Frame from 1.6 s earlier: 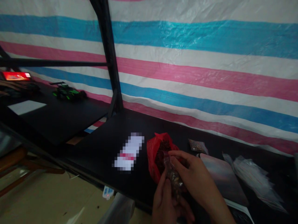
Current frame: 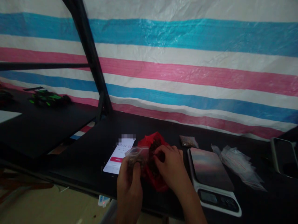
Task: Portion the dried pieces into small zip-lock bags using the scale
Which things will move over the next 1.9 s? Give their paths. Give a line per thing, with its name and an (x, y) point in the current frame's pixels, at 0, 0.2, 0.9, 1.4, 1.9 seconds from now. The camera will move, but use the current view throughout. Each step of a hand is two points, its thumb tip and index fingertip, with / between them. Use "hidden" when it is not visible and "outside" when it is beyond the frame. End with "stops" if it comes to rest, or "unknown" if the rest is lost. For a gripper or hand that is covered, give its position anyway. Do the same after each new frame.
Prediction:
small zip-lock bag of dried pieces: (137, 157) (139, 158) (150, 165) (152, 165) (147, 163)
small clear plastic scoop cup: hidden hidden (165, 146) (157, 148) (164, 139)
left hand: (139, 160)/(139, 154) (140, 159)/(139, 154) (153, 162)/(150, 156) (159, 160)/(153, 153) (155, 159)/(147, 151)
right hand: (157, 156)/(155, 155) (157, 160)/(154, 159) (168, 148)/(168, 142) (162, 157)/(159, 146) (165, 147)/(165, 140)

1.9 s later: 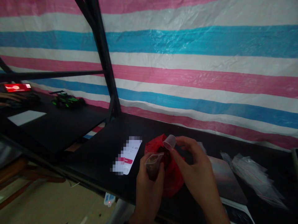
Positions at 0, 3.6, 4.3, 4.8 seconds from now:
small zip-lock bag of dried pieces: (153, 166) (217, 173) (217, 172) (218, 169)
small clear plastic scoop cup: (169, 142) (163, 150) stops
right hand: (171, 150)/(171, 143) (224, 159)/(218, 154) (221, 158)/(216, 153) (224, 156)/(218, 148)

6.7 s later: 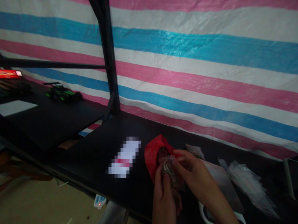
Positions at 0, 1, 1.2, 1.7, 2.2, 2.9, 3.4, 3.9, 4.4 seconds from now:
small zip-lock bag of dried pieces: (170, 172) (199, 174) (177, 180) (146, 168) (147, 164) (146, 160) (153, 169) (153, 173) (159, 167)
small clear plastic scoop cup: (163, 153) (163, 153) (163, 153) hidden hidden (168, 157) (167, 155) (171, 155) (168, 159)
left hand: (168, 168)/(164, 165) (189, 183)/(180, 172) (186, 183)/(168, 170) (155, 169)/(145, 164) (158, 164)/(148, 160) (157, 161)/(147, 156) (159, 168)/(151, 164) (163, 163)/(159, 166) (166, 160)/(160, 158)
right hand: (172, 160)/(170, 154) (206, 161)/(200, 161) (187, 153)/(178, 154) (161, 157)/(159, 155) (170, 166)/(161, 155) (165, 164)/(162, 150) (172, 154)/(170, 144) (175, 155)/(175, 145) (170, 167)/(166, 152)

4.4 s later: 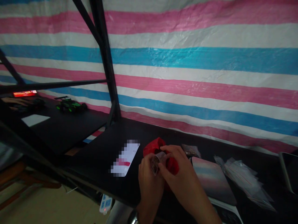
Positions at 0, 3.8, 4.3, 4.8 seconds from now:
small zip-lock bag of dried pieces: (155, 166) (208, 170) (189, 162) (182, 169)
small clear plastic scoop cup: (161, 157) (168, 154) stops
right hand: (162, 164)/(158, 150) (214, 157)/(212, 151) (196, 153)/(196, 147) (186, 159)/(189, 153)

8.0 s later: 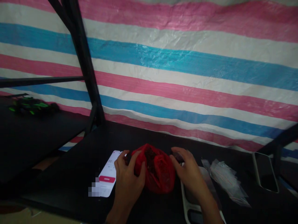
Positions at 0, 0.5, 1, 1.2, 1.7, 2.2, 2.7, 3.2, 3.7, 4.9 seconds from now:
small clear zip-lock bag: hidden hidden hidden (228, 181) (169, 186) (164, 189) (134, 171) (150, 200) (149, 194) (147, 174)
red plastic bag of dried pieces: (153, 168) (155, 170) (157, 174) stops
left hand: (140, 161)/(139, 151) (132, 168)/(138, 154) (133, 168)/(139, 162) (138, 172)/(145, 168) (163, 180)/(170, 167) (161, 182)/(169, 175) (145, 164)/(141, 163) (159, 211)/(157, 209) (159, 198)/(158, 197) (155, 176)/(150, 162)
right hand: (169, 156)/(168, 151) (177, 172)/(164, 170) (224, 175)/(220, 172) (231, 168)/(228, 167) (171, 183)/(168, 179) (167, 180)/(164, 170) (155, 162)/(150, 160) (160, 163)/(162, 167) (168, 175)/(161, 173) (163, 161)/(161, 158)

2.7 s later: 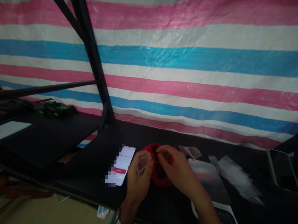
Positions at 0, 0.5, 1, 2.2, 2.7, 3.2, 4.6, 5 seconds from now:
small clear plastic scoop cup: hidden (167, 158) hidden (166, 155) (165, 155) (166, 152) (162, 156) (165, 151)
small clear zip-lock bag: (143, 164) (158, 190) (157, 184) (155, 166) (158, 164) (146, 158) (154, 166) (151, 164)
left hand: (152, 158)/(148, 156) (167, 200)/(165, 198) (166, 188)/(166, 188) (162, 168)/(158, 157) (165, 168)/(160, 155) (153, 158)/(148, 149) (161, 169)/(159, 158) (156, 165)/(155, 157)
right hand: (161, 156)/(158, 155) (167, 158)/(169, 162) (175, 169)/(168, 168) (169, 154)/(167, 152) (166, 162)/(162, 155) (166, 158)/(164, 152) (165, 162)/(162, 153) (168, 158)/(165, 150)

